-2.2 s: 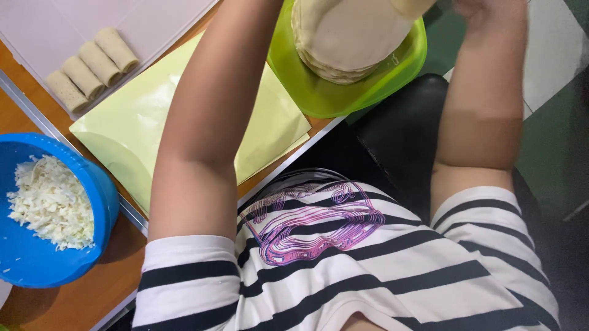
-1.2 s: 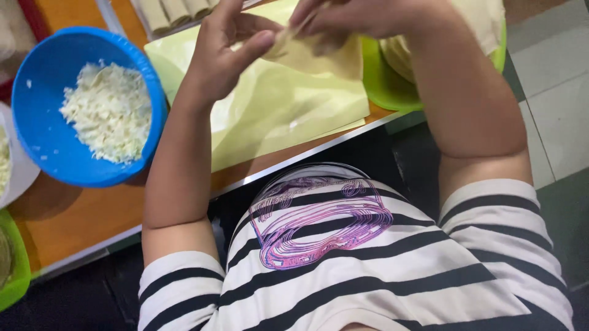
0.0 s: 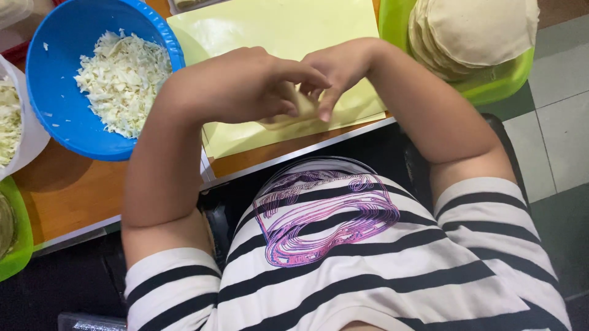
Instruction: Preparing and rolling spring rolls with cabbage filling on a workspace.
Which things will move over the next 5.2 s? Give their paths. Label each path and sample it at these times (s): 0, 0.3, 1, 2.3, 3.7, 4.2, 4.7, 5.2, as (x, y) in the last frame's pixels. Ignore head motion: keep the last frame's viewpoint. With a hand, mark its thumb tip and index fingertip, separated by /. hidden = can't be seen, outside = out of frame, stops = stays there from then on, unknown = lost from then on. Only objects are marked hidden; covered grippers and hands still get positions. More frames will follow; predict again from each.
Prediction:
round spring roll wrapper: (299, 106) (283, 115) (264, 51) (276, 69) (290, 58) (294, 68) (288, 65) (287, 65)
left hand: (290, 113)/(325, 86) (286, 111)/(331, 63) (239, 52)/(232, 10) (254, 71)/(248, 39) (259, 43)/(252, 30) (267, 63)/(251, 60) (253, 46)/(260, 25) (267, 24)/(266, 11)
right hand: (324, 119)/(293, 102) (316, 123)/(276, 106) (302, 37)/(294, 14) (303, 63)/(311, 48) (296, 21)/outside (306, 43)/(297, 13) (301, 26)/(292, 3) (287, 23)/outside

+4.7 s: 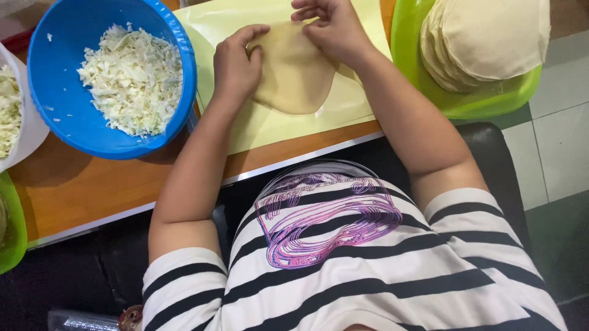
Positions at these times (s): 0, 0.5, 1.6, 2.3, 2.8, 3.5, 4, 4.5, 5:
round spring roll wrapper: (291, 68) (290, 68) (283, 59) (283, 58) (282, 58) (292, 68) (288, 67) (292, 71) (290, 74)
left hand: (257, 47)/(265, 27) (272, 26)/(271, 13) (275, 117)/(272, 97) (279, 102)/(275, 89) (271, 85)/(267, 83) (286, 102)/(289, 78) (291, 103)/(287, 62) (260, 72)/(253, 52) (250, 62)/(251, 53)
right hand: (306, 29)/(298, 6) (292, 26)/(295, 3) (288, 117)/(295, 94) (289, 91)/(295, 91) (295, 106)/(295, 81) (326, 35)/(328, 28) (304, 48)/(308, 37) (299, 40)/(304, 14) (302, 32)/(297, 24)

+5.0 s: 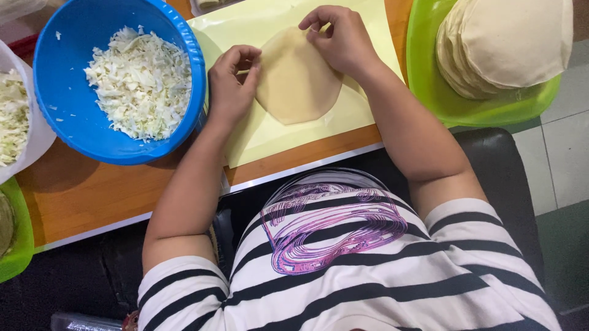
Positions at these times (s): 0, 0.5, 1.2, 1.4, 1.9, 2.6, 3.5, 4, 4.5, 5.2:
left hand: (258, 64)/(259, 55) (263, 87)/(256, 50) (267, 87)/(258, 57) (265, 95)/(258, 59) (260, 87)/(258, 62) (253, 86)/(254, 64) (261, 60)/(257, 44) (267, 65)/(263, 39) (297, 109)/(293, 58) (286, 90)/(275, 45)
right hand: (310, 35)/(304, 27) (308, 37)/(307, 32) (275, 124)/(288, 105) (277, 118)/(289, 107) (272, 113)/(286, 100) (273, 101)/(284, 97) (285, 47)/(281, 30) (286, 50)/(277, 29) (316, 36)/outside (334, 95)/(325, 59)

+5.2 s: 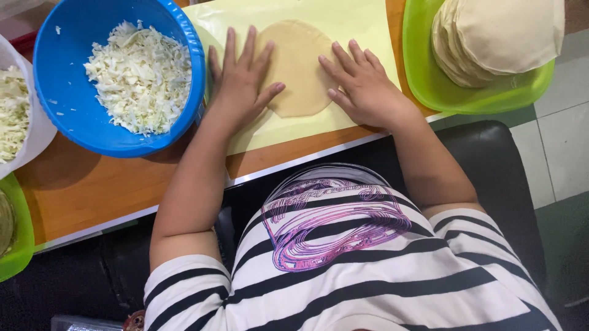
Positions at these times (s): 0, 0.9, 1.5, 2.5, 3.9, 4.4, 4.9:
left hand: (283, 88)/(271, 43) (300, 117)/(299, 70) (302, 93)/(302, 57) (304, 93)/(298, 64) (297, 93)/(299, 70) (304, 104)/(307, 88) (306, 101)/(312, 89)
right hand: (331, 93)/(321, 56) (237, 47)/(220, 21) (143, 99)/(138, 103) (133, 115)/(135, 115) (321, 93)/(316, 82) (324, 81)/(317, 69) (325, 82)/(318, 64)

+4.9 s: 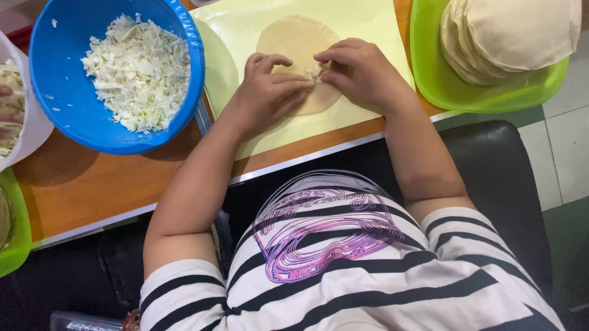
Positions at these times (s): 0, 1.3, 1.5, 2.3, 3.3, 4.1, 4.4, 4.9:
clump of shredded cabbage: (314, 75) (312, 87) (313, 87) (309, 89) (314, 87) stops
left hand: (304, 98)/(310, 85) (305, 83)/(306, 73) (305, 81)/(307, 70) (303, 87)/(309, 89) (301, 85)/(304, 79) (308, 100)/(306, 82) (310, 98)/(309, 85) (309, 100)/(302, 84)
right hand: (323, 78)/(316, 59) (316, 82)/(315, 69) (317, 81)/(317, 71) (314, 102)/(313, 95) (321, 101)/(315, 73) (321, 96)/(314, 70) (320, 94)/(316, 80) (318, 95)/(304, 66)

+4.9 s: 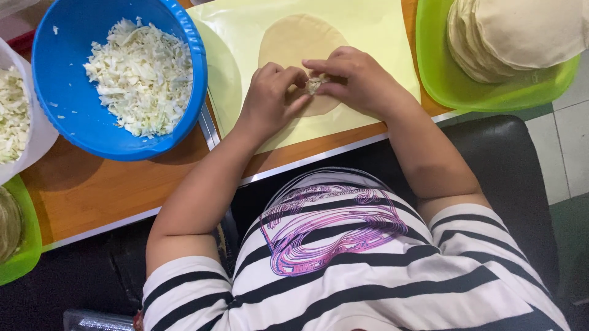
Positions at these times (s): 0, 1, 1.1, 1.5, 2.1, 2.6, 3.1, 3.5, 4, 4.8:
small pinch of cabbage shreds: hidden hidden hidden hidden hidden hidden (153, 68) (203, 35) (251, 54) (311, 78)
left hand: (309, 99)/(303, 83) (297, 85)/(302, 74) (295, 84)/(302, 73) (293, 75)/(291, 64) (289, 82)/(284, 58) (293, 83)/(292, 61) (286, 83)/(280, 75) (276, 68)/(278, 59) (280, 74)/(275, 67) (296, 93)/(300, 74)
right hand: (319, 93)/(305, 65) (326, 77)/(319, 64) (327, 77)/(320, 65) (300, 60)/(295, 46) (157, 47)/(158, 43) (163, 70)/(154, 70) (155, 68)/(158, 59) (209, 30)/(203, 27) (188, 54)/(176, 40) (312, 75)/(314, 60)

